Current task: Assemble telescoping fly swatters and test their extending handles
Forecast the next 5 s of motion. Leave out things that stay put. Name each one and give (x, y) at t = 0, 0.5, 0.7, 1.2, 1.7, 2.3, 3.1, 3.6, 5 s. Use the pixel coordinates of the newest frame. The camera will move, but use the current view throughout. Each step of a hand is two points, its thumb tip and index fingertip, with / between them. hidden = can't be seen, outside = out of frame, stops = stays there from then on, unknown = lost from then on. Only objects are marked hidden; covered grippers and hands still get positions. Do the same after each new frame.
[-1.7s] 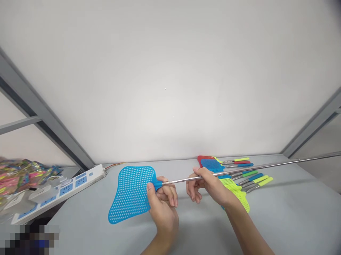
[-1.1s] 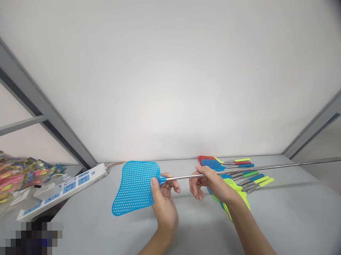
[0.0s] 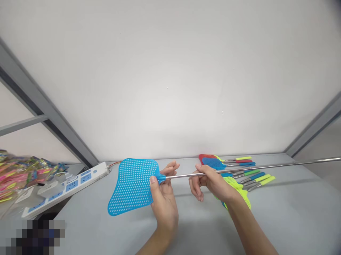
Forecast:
blue telescoping fly swatter: (136, 184) (136, 188) (137, 188) (138, 188) (139, 191) (140, 192) (141, 196) (145, 196) (146, 181)
left hand: (155, 177)/(171, 170) (157, 179)/(175, 175) (158, 180)/(177, 175) (159, 180)/(178, 176) (160, 181)/(179, 176) (161, 182)/(179, 176) (163, 183)/(182, 178) (166, 184)/(185, 180) (166, 175)/(178, 170)
right hand: (197, 165)/(201, 194) (195, 166)/(197, 196) (194, 166)/(196, 197) (193, 166)/(194, 198) (191, 167)/(191, 199) (188, 168)/(188, 200) (191, 164)/(182, 203) (187, 166)/(181, 201) (197, 164)/(196, 179)

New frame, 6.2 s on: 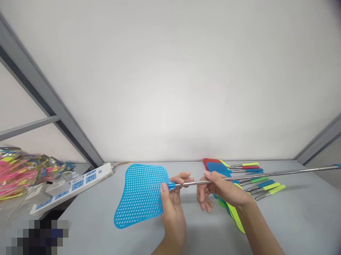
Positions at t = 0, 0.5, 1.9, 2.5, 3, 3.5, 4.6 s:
blue telescoping fly swatter: (144, 193) (146, 189) (140, 176) (132, 177) (123, 181) (128, 191) (131, 194)
left hand: (166, 184)/(182, 185) (164, 182)/(179, 182) (158, 170)/(169, 166) (159, 170)/(174, 168) (167, 170)/(183, 170) (159, 172)/(180, 174) (168, 172)/(191, 168)
right hand: (205, 171)/(203, 203) (204, 171)/(200, 202) (223, 151)/(228, 167) (212, 157)/(216, 172) (209, 160)/(214, 176) (214, 160)/(215, 181) (215, 162)/(222, 194)

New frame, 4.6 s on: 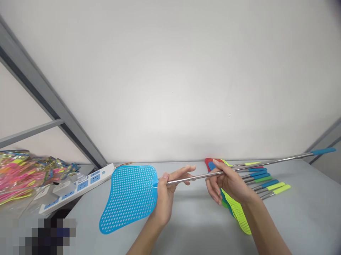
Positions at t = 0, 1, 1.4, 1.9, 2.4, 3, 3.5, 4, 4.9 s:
blue telescoping fly swatter: (132, 195) (134, 196) (143, 187) (145, 197) (151, 204) (150, 206) (152, 208) (157, 207) (151, 213)
left hand: (167, 173)/(190, 168) (173, 174)/(196, 177) (176, 170)/(193, 172) (164, 182)/(179, 182) (168, 191)/(181, 194) (164, 197)/(179, 197) (168, 196)/(182, 200) (173, 197)/(185, 195) (171, 202)/(178, 196)
right hand: (215, 162)/(221, 194) (209, 164)/(212, 197) (211, 160)/(214, 185) (204, 179)/(207, 202) (204, 198)/(206, 215) (206, 201)/(208, 216) (208, 200)/(210, 215) (209, 197)/(210, 216) (204, 207)/(206, 234)

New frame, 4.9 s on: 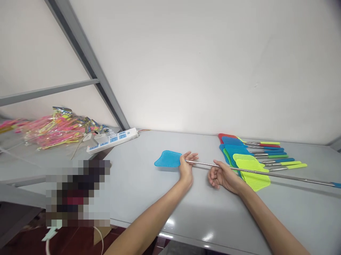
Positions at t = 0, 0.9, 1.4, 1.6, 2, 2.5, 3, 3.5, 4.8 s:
blue telescoping fly swatter: (169, 159) (169, 162) (171, 165) (171, 167) (174, 167) (174, 168) (175, 168) (174, 163) (171, 166)
left hand: (185, 155)/(191, 153) (185, 157)/(193, 158) (186, 159)/(195, 158) (187, 160)/(197, 160) (189, 161)/(199, 160) (189, 162)/(199, 162) (191, 160)/(201, 162) (191, 155)/(201, 159) (189, 157)/(201, 160)
right hand: (215, 161)/(215, 177) (215, 160)/(212, 174) (216, 160)/(215, 177) (217, 160)/(216, 177) (216, 160)/(215, 179) (214, 161)/(212, 180) (215, 160)/(213, 176) (221, 155)/(225, 169) (226, 158)/(230, 169)

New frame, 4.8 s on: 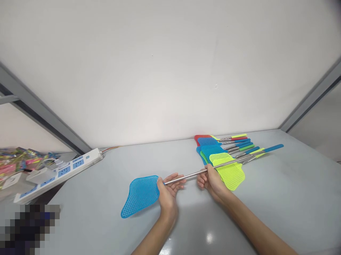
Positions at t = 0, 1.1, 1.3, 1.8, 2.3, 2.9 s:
blue telescoping fly swatter: (142, 194) (139, 202) (140, 202) (142, 203) (143, 202) (148, 197)
left hand: (163, 176)/(177, 175) (162, 180)/(178, 179) (162, 181)/(179, 180) (164, 182)/(181, 182) (165, 181)/(181, 182) (172, 175)/(185, 185)
right hand: (203, 166)/(208, 178) (198, 170)/(201, 187) (198, 171)/(200, 187) (196, 172)/(199, 190) (196, 171)/(197, 190) (198, 167)/(200, 183)

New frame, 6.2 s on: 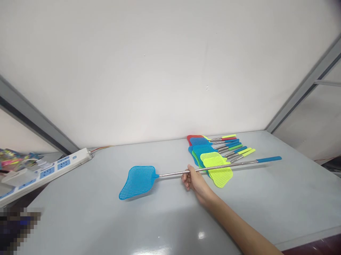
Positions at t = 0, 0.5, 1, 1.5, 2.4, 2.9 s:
blue telescoping fly swatter: (139, 181) (138, 184) (135, 185) (131, 190) (133, 210) (133, 210)
right hand: (188, 166)/(185, 179) (188, 166)/(185, 180) (187, 166)/(186, 179) (184, 171)/(187, 185) (187, 167)/(194, 183) (186, 167)/(195, 183)

